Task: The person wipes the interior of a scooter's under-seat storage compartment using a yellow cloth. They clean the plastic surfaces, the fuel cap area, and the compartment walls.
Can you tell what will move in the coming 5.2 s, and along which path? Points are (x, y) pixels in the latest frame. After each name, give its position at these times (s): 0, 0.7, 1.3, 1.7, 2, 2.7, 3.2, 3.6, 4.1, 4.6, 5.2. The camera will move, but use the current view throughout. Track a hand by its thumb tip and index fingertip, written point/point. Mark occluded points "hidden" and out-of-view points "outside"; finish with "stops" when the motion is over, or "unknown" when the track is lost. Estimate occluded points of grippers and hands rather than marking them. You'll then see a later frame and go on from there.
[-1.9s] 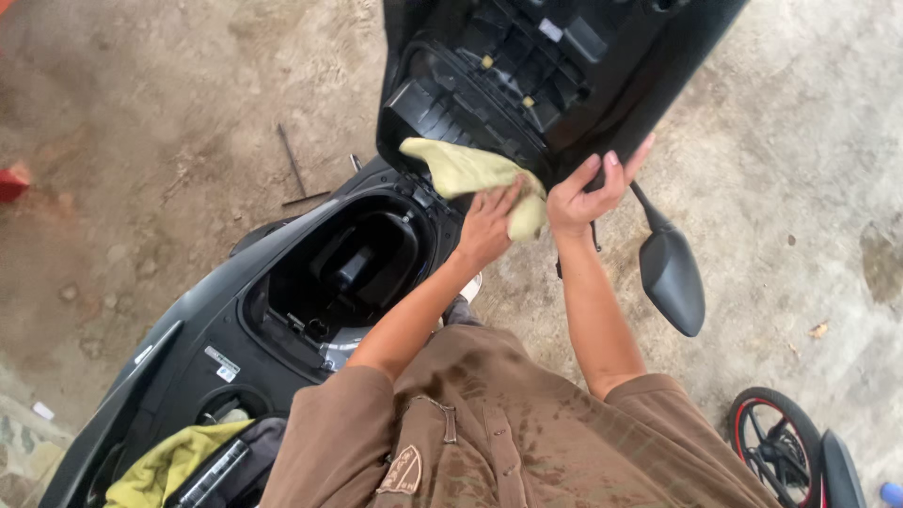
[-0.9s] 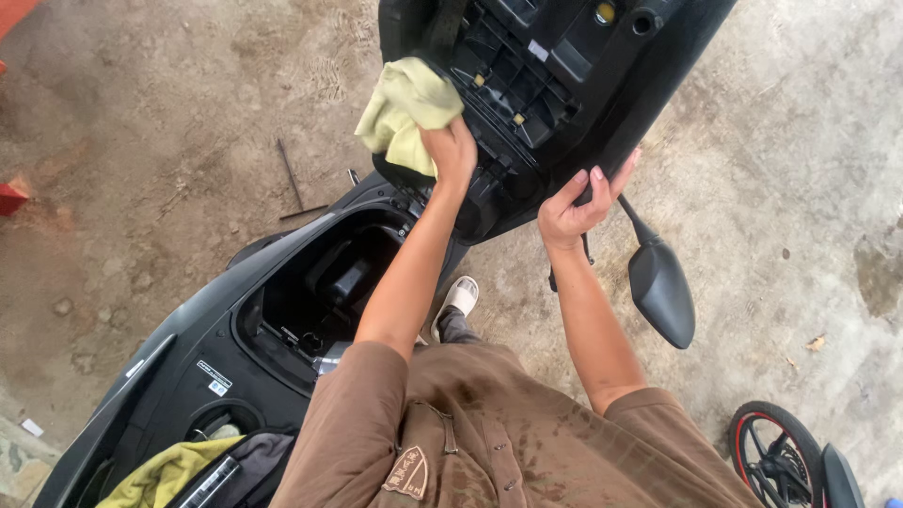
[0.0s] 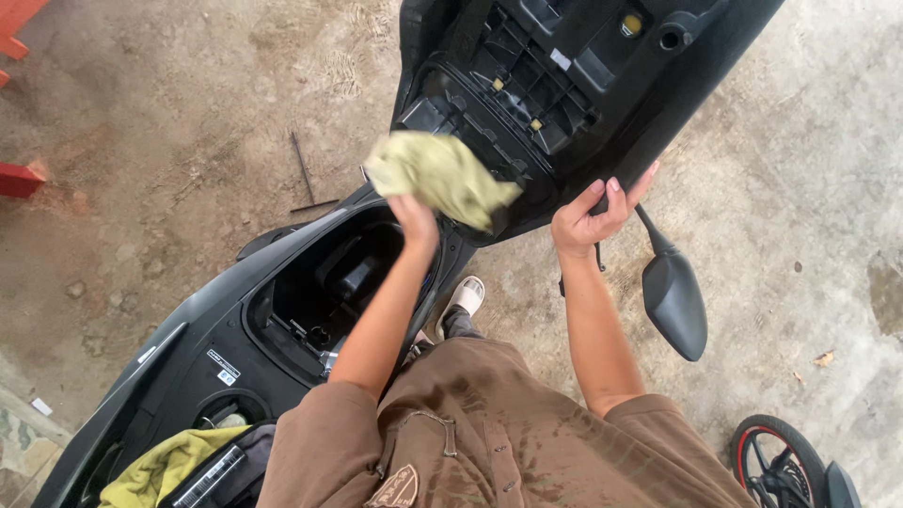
pale yellow cleaning cloth: (437, 174) (442, 87) (443, 80) (446, 74) (454, 65) (456, 53) (450, 70) (437, 28) (446, 45) (446, 63) (462, 80)
left hand: (397, 174)/(387, 155) (460, 95)/(466, 91) (470, 102)/(474, 81) (502, 90)/(501, 61) (484, 76)/(488, 51) (500, 69)/(506, 40) (477, 100)/(485, 65) (446, 36)/(450, 24) (490, 63)/(489, 38) (461, 80)/(463, 65) (459, 47)/(466, 41)
right hand: (602, 184)/(610, 180) (597, 181)/(607, 179) (587, 176)/(597, 172) (527, 112)/(531, 83) (590, 72)/(614, 45) (615, 47)/(638, 15) (612, 48)/(626, 20) (606, 55)/(617, 22) stops

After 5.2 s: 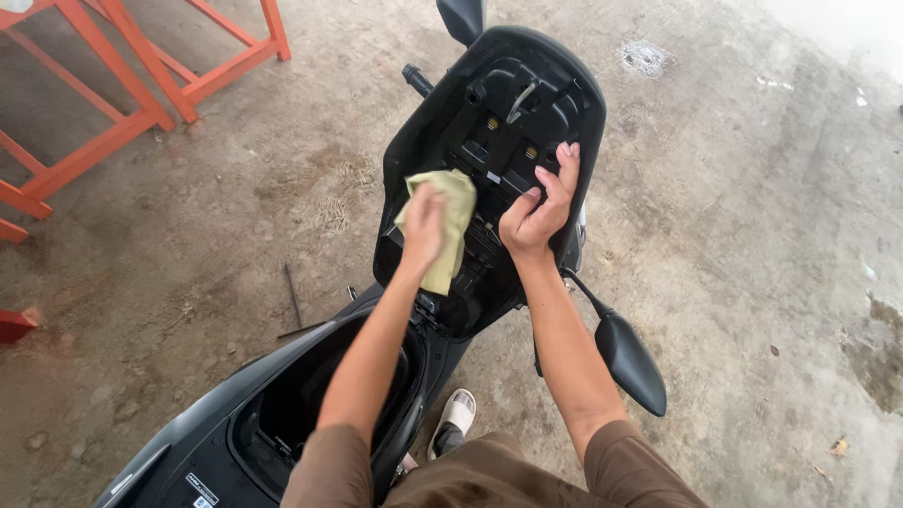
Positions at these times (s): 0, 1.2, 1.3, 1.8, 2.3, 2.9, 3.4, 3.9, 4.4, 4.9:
pale yellow cleaning cloth: (444, 216) (459, 164) (459, 168) (460, 146) (474, 174) (501, 164) (484, 173) (496, 94) (431, 150) (444, 192)
left hand: (440, 193)/(445, 189) (492, 184)/(486, 157) (480, 194)/(474, 171) (502, 167)/(489, 136) (487, 185)/(491, 178) (523, 193)/(524, 170) (472, 155)/(469, 135) (512, 136)/(516, 130) (443, 159)/(436, 152) (470, 205)/(469, 193)
right hand: (541, 188)/(542, 168) (543, 184)/(546, 164) (543, 183)/(546, 164) (546, 184)/(549, 164) (544, 202)/(565, 173) (542, 216)/(571, 179) (538, 215)/(566, 187) (532, 217)/(564, 189) (528, 221)/(559, 193) (537, 218)/(565, 190)

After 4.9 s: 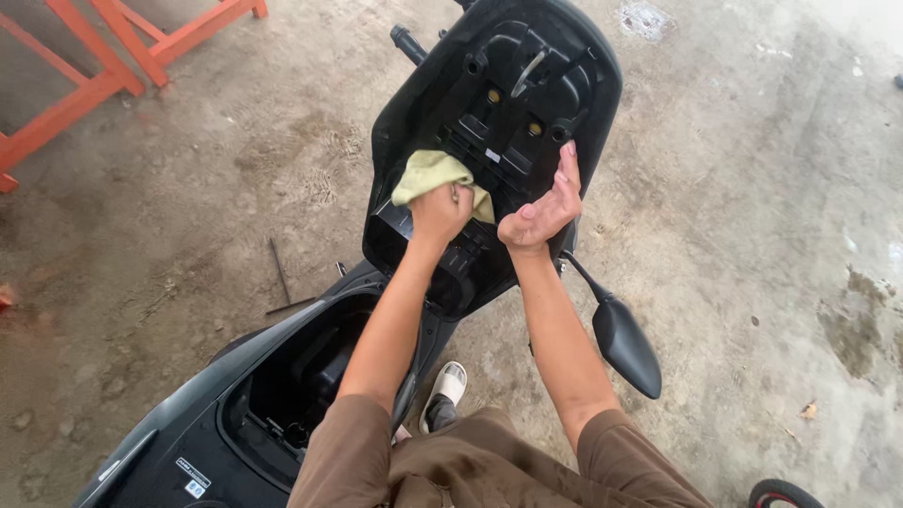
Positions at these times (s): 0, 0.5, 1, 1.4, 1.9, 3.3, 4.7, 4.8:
pale yellow cleaning cloth: (435, 175) (482, 154) (471, 137) (430, 162) (438, 127) (445, 191) (423, 151) (415, 146)
left hand: (463, 188)/(461, 176) (517, 176)/(524, 156) (518, 164)/(525, 146) (459, 162)/(459, 148) (477, 143)/(485, 123) (475, 195)/(476, 192) (466, 153)/(462, 139) (458, 148)/(456, 136)
right hand: (531, 202)/(561, 172) (536, 206)/(561, 175) (531, 204)/(556, 175) (524, 201)/(552, 174) (524, 202)/(552, 178) (520, 195)/(539, 173) (515, 201)/(528, 180) (514, 200)/(527, 181)

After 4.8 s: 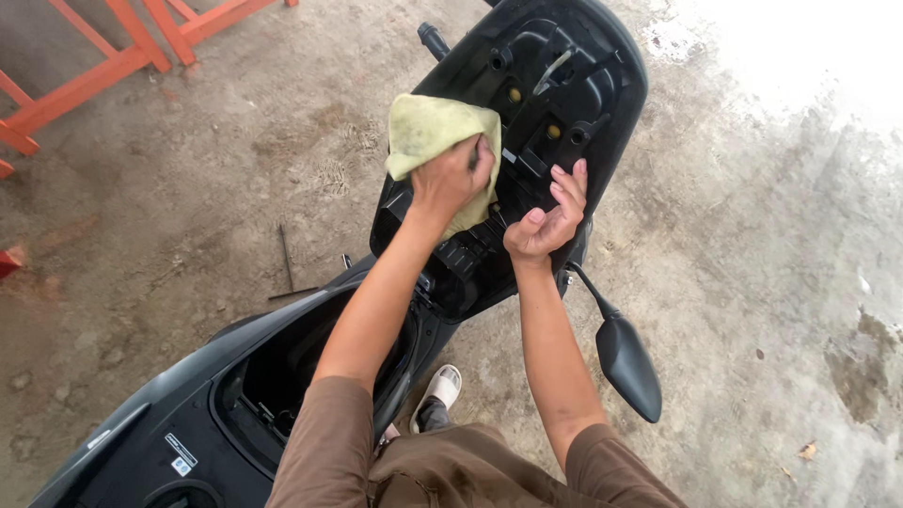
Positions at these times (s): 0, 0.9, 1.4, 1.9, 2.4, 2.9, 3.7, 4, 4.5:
pale yellow cleaning cloth: (439, 135) (412, 191) (435, 219) (421, 189) (422, 230) (441, 250) (428, 261) (401, 249) (446, 282)
left hand: (483, 142)/(483, 129) (433, 186)/(421, 174) (468, 246)/(470, 232) (453, 209)/(452, 191) (458, 268)/(452, 269) (466, 264)/(453, 251) (432, 272)/(432, 258) (387, 241)/(378, 235) (449, 287)/(453, 277)
right hand: (538, 206)/(554, 186) (535, 207)/(549, 190) (536, 208)/(548, 189) (533, 211)/(544, 191) (532, 204)/(542, 183) (533, 204)/(540, 184) (527, 202)/(533, 186) (515, 227)/(524, 213) (470, 302)/(490, 281)

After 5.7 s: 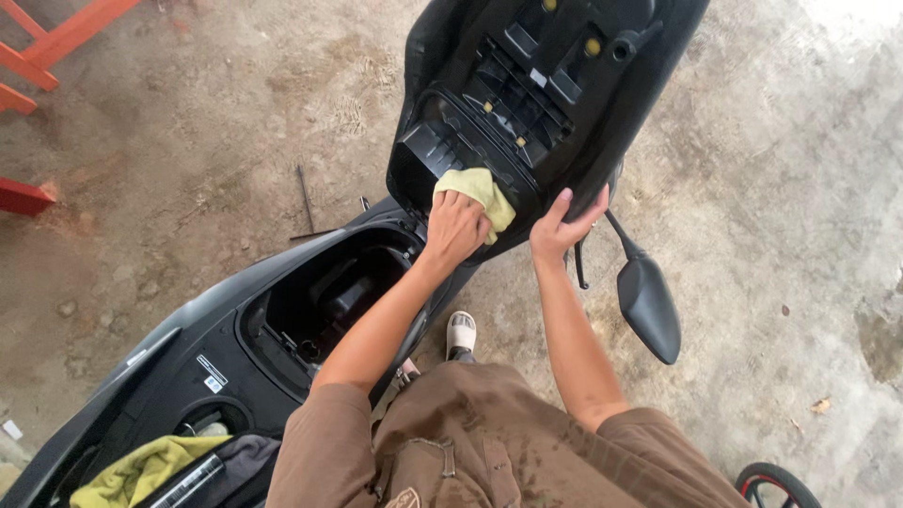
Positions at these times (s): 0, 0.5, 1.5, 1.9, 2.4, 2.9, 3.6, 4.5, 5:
pale yellow cleaning cloth: (477, 195) (477, 193) (423, 167) (422, 155) (448, 187) (449, 202) (448, 170) (498, 209) (448, 168)
left hand: (483, 219)/(478, 208) (489, 212)/(482, 202) (441, 171)/(419, 141) (444, 170)/(437, 154) (452, 187)/(446, 167) (456, 207)/(447, 208) (434, 158)/(439, 147) (498, 213)/(490, 200) (443, 168)/(443, 170)
right hand: (567, 190)/(601, 178) (568, 195)/(601, 183) (566, 202)/(599, 190) (570, 200)/(604, 191) (576, 195)/(611, 188) (543, 222)/(551, 220) (504, 159)/(491, 153) (505, 151)/(493, 148) (459, 154)/(437, 130)

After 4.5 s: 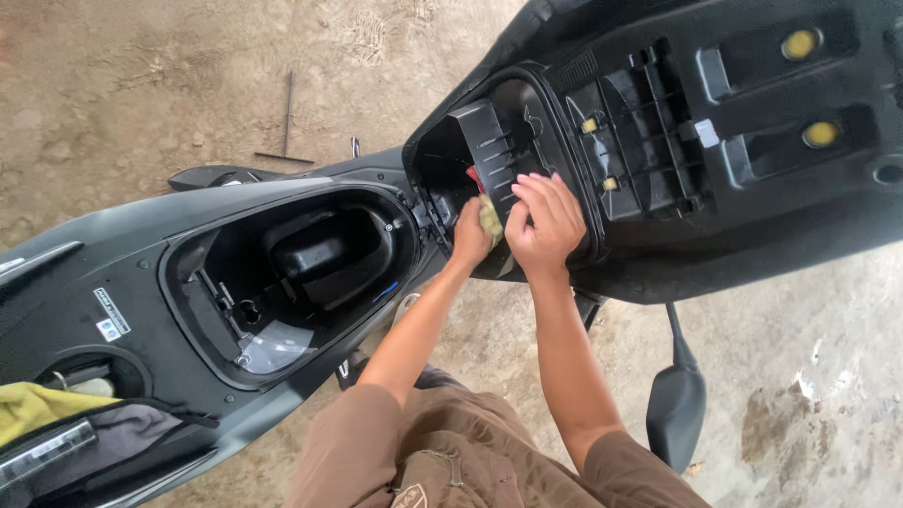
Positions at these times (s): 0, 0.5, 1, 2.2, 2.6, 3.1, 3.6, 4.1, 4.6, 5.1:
pale yellow cleaning cloth: (488, 217) (450, 152) hidden (456, 152) (461, 143) (461, 213) (456, 197) (478, 170) (442, 195) (494, 225)
left hand: (487, 221)/(483, 205) (444, 150)/(444, 151) (485, 188)/(482, 182) (423, 155)/(439, 144) (492, 152)/(478, 152) (455, 211)/(451, 198) (467, 204)/(464, 198) (465, 172)/(471, 167) (467, 196)/(464, 187) (495, 207)/(496, 202)
right hand: (529, 192)/(517, 185) (473, 166)/(458, 128) (464, 163)/(449, 124) (478, 164)/(462, 124) (477, 160)/(468, 112) (480, 161)/(462, 116) (479, 159)/(461, 117) (482, 161)/(462, 120) stops

